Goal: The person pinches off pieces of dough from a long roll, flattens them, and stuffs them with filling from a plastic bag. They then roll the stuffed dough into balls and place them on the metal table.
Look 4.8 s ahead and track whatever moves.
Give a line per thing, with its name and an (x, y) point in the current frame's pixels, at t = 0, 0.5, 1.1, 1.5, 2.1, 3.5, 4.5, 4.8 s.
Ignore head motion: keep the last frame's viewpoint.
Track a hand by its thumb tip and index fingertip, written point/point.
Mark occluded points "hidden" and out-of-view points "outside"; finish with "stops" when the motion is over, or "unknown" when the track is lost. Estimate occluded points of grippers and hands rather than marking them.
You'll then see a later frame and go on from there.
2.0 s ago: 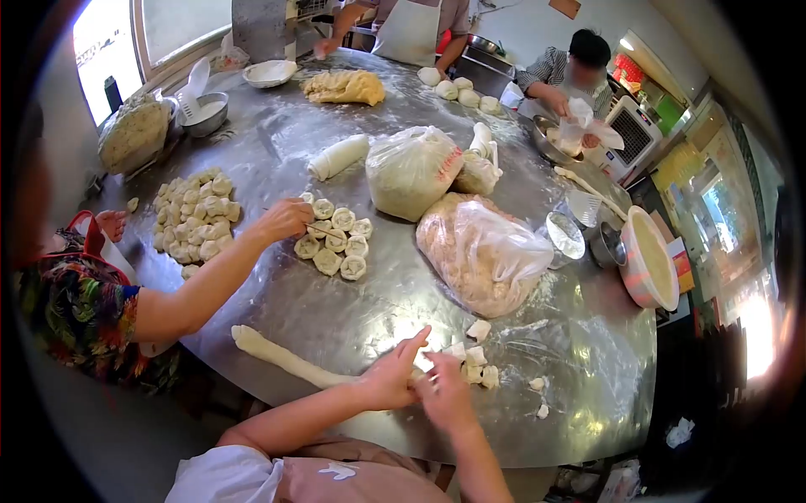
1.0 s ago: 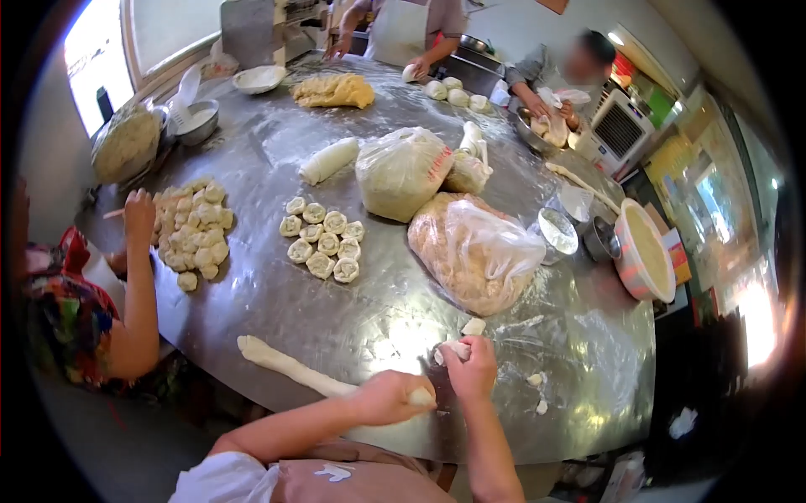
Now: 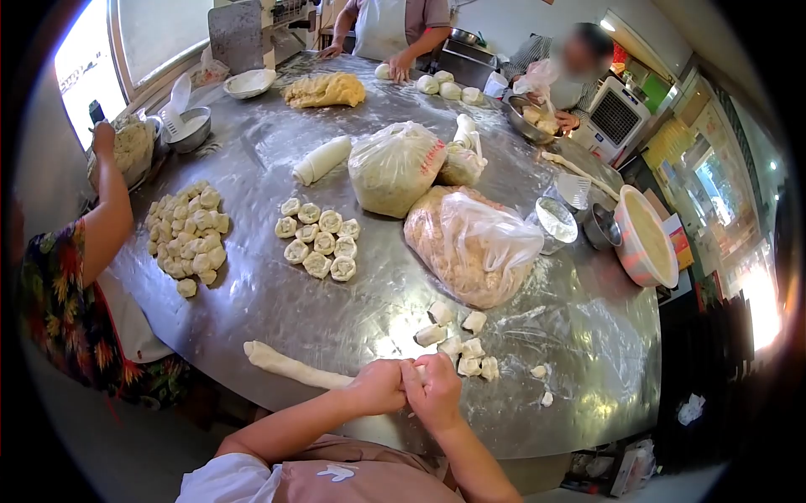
long dough roll: (330, 380) (335, 385) (333, 382) (340, 386) (338, 383) (342, 385) (359, 393) (365, 396)
left hand: (413, 389)/(414, 376) (429, 389)/(426, 336) (412, 390)/(415, 376) (425, 413)/(426, 400) (407, 394)/(407, 329) (410, 392)/(414, 336) (430, 407)/(430, 388) (416, 422)/(437, 377)
right hand: (405, 366)/(418, 366) (443, 349)/(468, 324) (398, 370)/(411, 366) (446, 340)/(457, 340) (382, 383)/(393, 368) (393, 381)/(401, 368) (462, 340)/(477, 338) (479, 353)/(496, 332)

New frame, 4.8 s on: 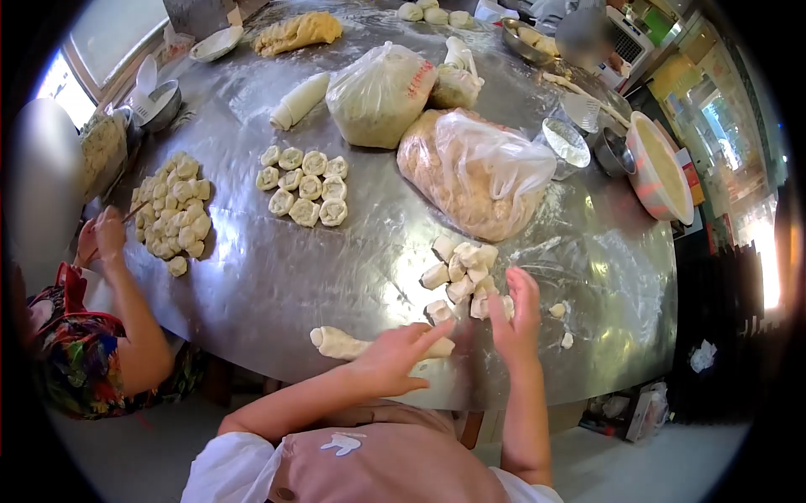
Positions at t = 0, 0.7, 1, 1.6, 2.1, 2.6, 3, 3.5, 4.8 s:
long dough roll: (375, 350) (396, 334) (348, 157) (268, 99) stops
bunch of pinched dough pieces: (463, 279) (463, 279) (463, 279) (463, 279) (473, 277) (391, 304) (157, 211) hidden hidden
small dough piece: (557, 309) (557, 309) (557, 309) (557, 309) (557, 309) (557, 309) (557, 309) (557, 309) (440, 314)
left hand: (428, 380)/(448, 327) (356, 351)/(343, 332) (276, 181)/(256, 168) (355, 268)/(332, 208) (452, 313)/(457, 235) (381, 329)/(381, 268) (157, 233)/(147, 191) (199, 260)/(164, 239) (398, 335)/(400, 312)
right hand: (493, 297)/(510, 272) (408, 339)/(399, 314) (307, 108)/(299, 102) (495, 275)/(522, 230) (476, 317)/(508, 259) (389, 342)/(396, 275) (156, 244)/(170, 185) (317, 298)/(320, 278) (434, 325)/(443, 307)

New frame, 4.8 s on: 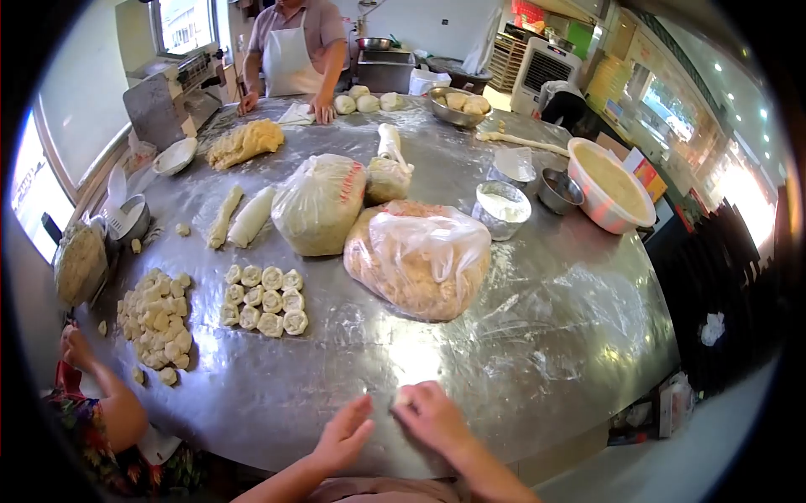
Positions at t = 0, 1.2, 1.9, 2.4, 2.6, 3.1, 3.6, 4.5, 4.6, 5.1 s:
small dough piece: (402, 397) (353, 415) (366, 425) (372, 427) (395, 423) (547, 385) stops
plastic bag of orange-brown filling: (417, 259) (417, 259) (417, 259) (417, 259) (417, 259) (424, 259) (418, 260) (409, 285) stops
left hand: (369, 421)/(368, 401) (353, 414)/(362, 403) (368, 429)/(372, 411) (371, 427)/(376, 419) (385, 428)/(389, 419) (410, 277)/(398, 233) (426, 278)/(405, 271) (350, 382)/(347, 358) (346, 381)/(340, 347) (404, 381)/(388, 327)
right hand: (399, 407)/(404, 391) (360, 422)/(362, 407) (367, 433)/(371, 422) (375, 432)/(378, 426) (400, 421)/(404, 415) (549, 387)/(553, 382) (497, 340)/(516, 321) (456, 346)/(467, 347) (469, 345)/(477, 346) (392, 341)/(395, 328)

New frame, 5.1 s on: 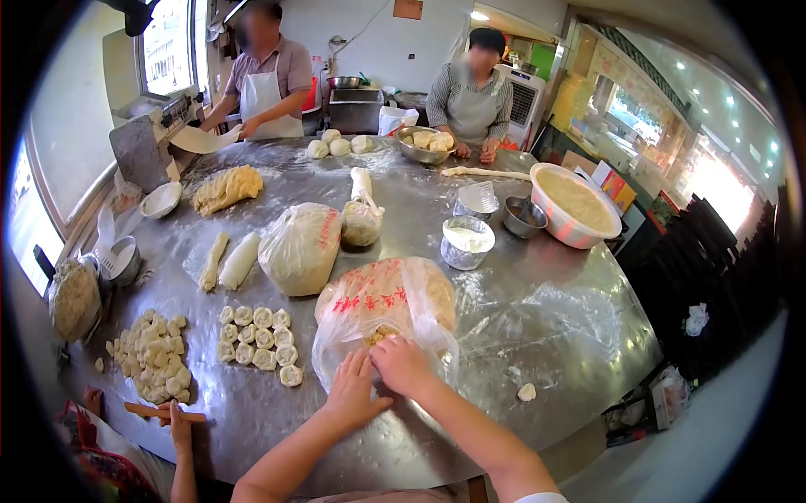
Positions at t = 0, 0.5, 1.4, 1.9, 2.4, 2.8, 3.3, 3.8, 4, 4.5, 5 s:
plastic bag of orange-brown filling: (387, 317) (386, 316) (387, 324) (386, 322) (387, 318) (400, 310) (395, 306) (386, 335) stops
left hand: (389, 400)/(370, 354) (383, 392)/(367, 346) (384, 409)/(376, 410) (360, 392)/(340, 386) (351, 357)/(318, 319) (359, 310)/(335, 301) (356, 315)/(325, 296) (338, 292)/(332, 308) (327, 297)/(320, 309) (336, 318)/(310, 308) (337, 320)/(307, 311)
right hand: (375, 367)/(377, 355) (403, 354)/(397, 346) (414, 398)/(424, 397) (426, 367)/(436, 367) (450, 333)/(445, 338) (458, 304)/(460, 297) (428, 272)/(415, 279) (444, 302)/(444, 315) (449, 315)/(448, 319) (456, 329)/(459, 325) (477, 327)/(481, 324)

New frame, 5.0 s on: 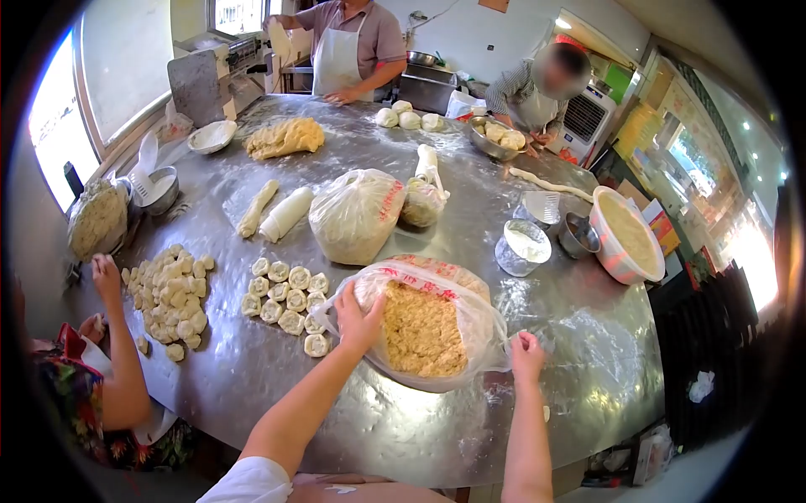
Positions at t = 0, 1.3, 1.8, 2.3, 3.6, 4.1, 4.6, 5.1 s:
lump of orange-brown filling: hidden hidden hidden hidden hidden (412, 324) (409, 339) (399, 354)
left hand: (381, 300)/(350, 283) (383, 290)/(382, 284) (382, 322)/(362, 295) (404, 372)/(399, 349) (383, 379)/(379, 357) (381, 382)/(377, 357) (384, 387)/(370, 347) (387, 391)/(373, 347)
right hand: (515, 337)/(520, 335) (478, 325)/(481, 312) (497, 346)/(498, 342) (434, 361)/(445, 342) (436, 361)/(453, 347) (411, 319)/(433, 298) (400, 336)/(424, 315) (387, 361)/(401, 344)

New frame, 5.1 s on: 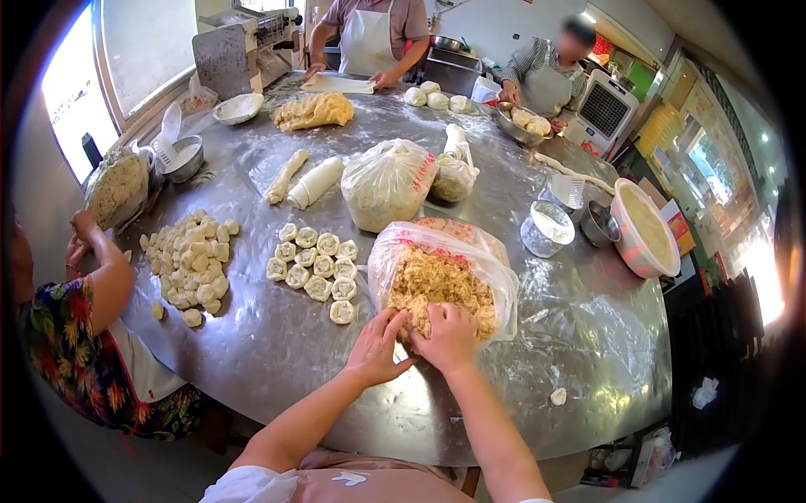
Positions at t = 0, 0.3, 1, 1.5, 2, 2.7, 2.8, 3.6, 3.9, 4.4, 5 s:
lump of orange-brown filling: (428, 322) (425, 335) (414, 344) (432, 344) (426, 349) (424, 349) (423, 349) (415, 351) (430, 354) (427, 347) (433, 357)
right hand: (415, 329)/(431, 312) (410, 347)/(424, 332) (406, 350)/(422, 328) (466, 309)/(486, 302) (448, 322)/(464, 328) (441, 318)/(461, 316) (439, 320)/(458, 319) (438, 333)/(453, 327) (435, 311)/(451, 292) (409, 290)/(430, 259) (442, 342)/(461, 318)

